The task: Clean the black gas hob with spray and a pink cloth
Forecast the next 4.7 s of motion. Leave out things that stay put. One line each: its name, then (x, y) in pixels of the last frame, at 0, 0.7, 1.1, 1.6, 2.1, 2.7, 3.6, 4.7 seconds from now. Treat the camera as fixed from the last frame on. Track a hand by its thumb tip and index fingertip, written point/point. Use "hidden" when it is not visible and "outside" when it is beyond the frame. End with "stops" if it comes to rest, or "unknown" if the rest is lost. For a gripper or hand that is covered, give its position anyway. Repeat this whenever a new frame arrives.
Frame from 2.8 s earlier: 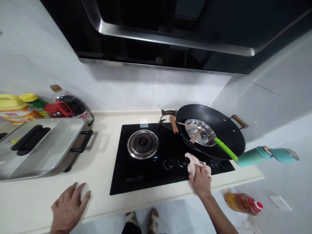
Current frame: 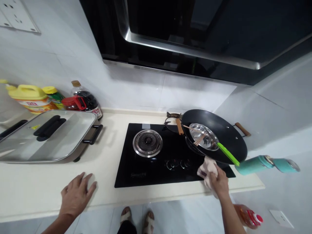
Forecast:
pink cloth: (209, 173) (193, 160) (182, 150) (139, 170) (194, 187) (224, 175) (190, 187) (123, 189)
right hand: (209, 172)/(211, 166) (192, 157)/(185, 154) (175, 151)/(174, 145) (133, 178)/(130, 171) (196, 197)/(195, 184) (220, 177)/(225, 173) (191, 186)/(191, 179) (131, 183)/(132, 172)

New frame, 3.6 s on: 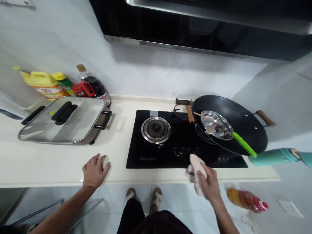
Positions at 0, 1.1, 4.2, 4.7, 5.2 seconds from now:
pink cloth: (197, 172) (133, 169) (171, 123) (182, 130) (173, 137)
right hand: (198, 171)/(198, 165) (140, 165)/(141, 155) (169, 123)/(169, 120) (176, 127)/(182, 125) (166, 136)/(173, 132)

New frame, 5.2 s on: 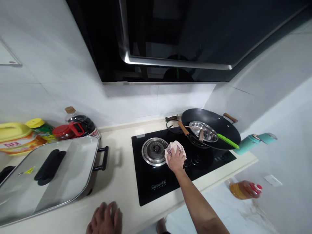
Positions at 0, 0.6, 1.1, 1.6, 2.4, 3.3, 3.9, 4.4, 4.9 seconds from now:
pink cloth: (175, 153) (171, 173) (196, 179) (204, 157) (184, 149) (178, 144) (174, 170) (205, 171) (212, 169)
right hand: (168, 154)/(172, 148) (168, 177)/(168, 169) (197, 180)/(194, 174) (202, 156)/(199, 153) (182, 151)/(178, 147) (173, 146)/(173, 141) (172, 182)/(167, 173) (205, 177)/(197, 168) (209, 166)/(203, 161)

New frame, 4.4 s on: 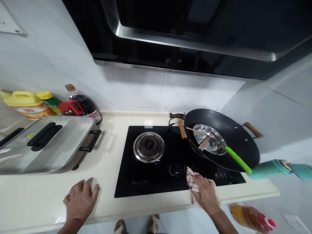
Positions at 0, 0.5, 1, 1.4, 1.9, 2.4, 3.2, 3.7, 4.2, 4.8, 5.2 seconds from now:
pink cloth: (197, 184) (208, 185) (199, 166) (212, 187) (182, 199) (181, 170) (178, 188) (179, 179) (181, 189) (191, 176) (194, 190)
right hand: (195, 191)/(190, 177) (205, 180)/(200, 172) (196, 163)/(196, 157) (209, 179)/(212, 178) (187, 185)/(187, 182) (184, 153)/(188, 150) (181, 187)/(184, 173) (184, 179)/(183, 164) (188, 193)/(178, 180) (198, 176)/(194, 163) (200, 188)/(197, 179)

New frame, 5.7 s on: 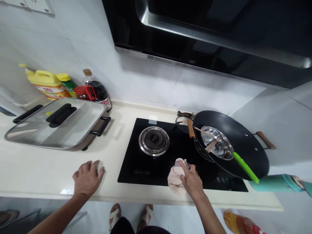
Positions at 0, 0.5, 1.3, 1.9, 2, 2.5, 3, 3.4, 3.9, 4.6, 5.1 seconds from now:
pink cloth: (178, 175) (179, 179) (181, 187) (201, 184) (188, 187) (157, 169) (176, 149) (185, 156) (181, 146) (203, 165) (214, 181)
right hand: (184, 175)/(180, 162) (186, 178)/(181, 165) (188, 187)/(182, 176) (199, 180)/(207, 175) (185, 183)/(195, 176) (155, 167)/(154, 158) (176, 149)/(173, 142) (188, 166)/(185, 152) (184, 154)/(179, 144) (204, 166)/(202, 159) (208, 182)/(215, 176)

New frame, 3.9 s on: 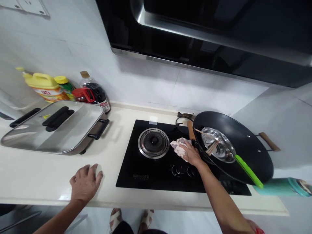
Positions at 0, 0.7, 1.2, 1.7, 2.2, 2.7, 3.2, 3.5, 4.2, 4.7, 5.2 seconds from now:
pink cloth: (182, 148) (205, 169) (216, 185) (157, 188) (216, 184) (212, 177) (228, 193) (180, 194) (150, 171) (118, 173) (125, 173)
left hand: (99, 172)/(96, 166) (99, 171)/(96, 165) (100, 170)/(97, 165) (100, 171)/(97, 165) (100, 169)/(96, 164) (100, 169)/(96, 164) (100, 170)/(96, 165) (101, 171)/(98, 166) (97, 174)/(99, 169) (94, 174)/(96, 167) (139, 185)/(138, 165)
right hand: (185, 157)/(179, 146) (206, 170)/(203, 162) (210, 187)/(217, 180) (153, 199)/(154, 184) (217, 184)/(217, 177) (208, 180)/(208, 172) (223, 191)/(234, 190) (171, 197)/(180, 188) (145, 180)/(151, 167) (109, 182)/(114, 168) (161, 180)/(167, 170)

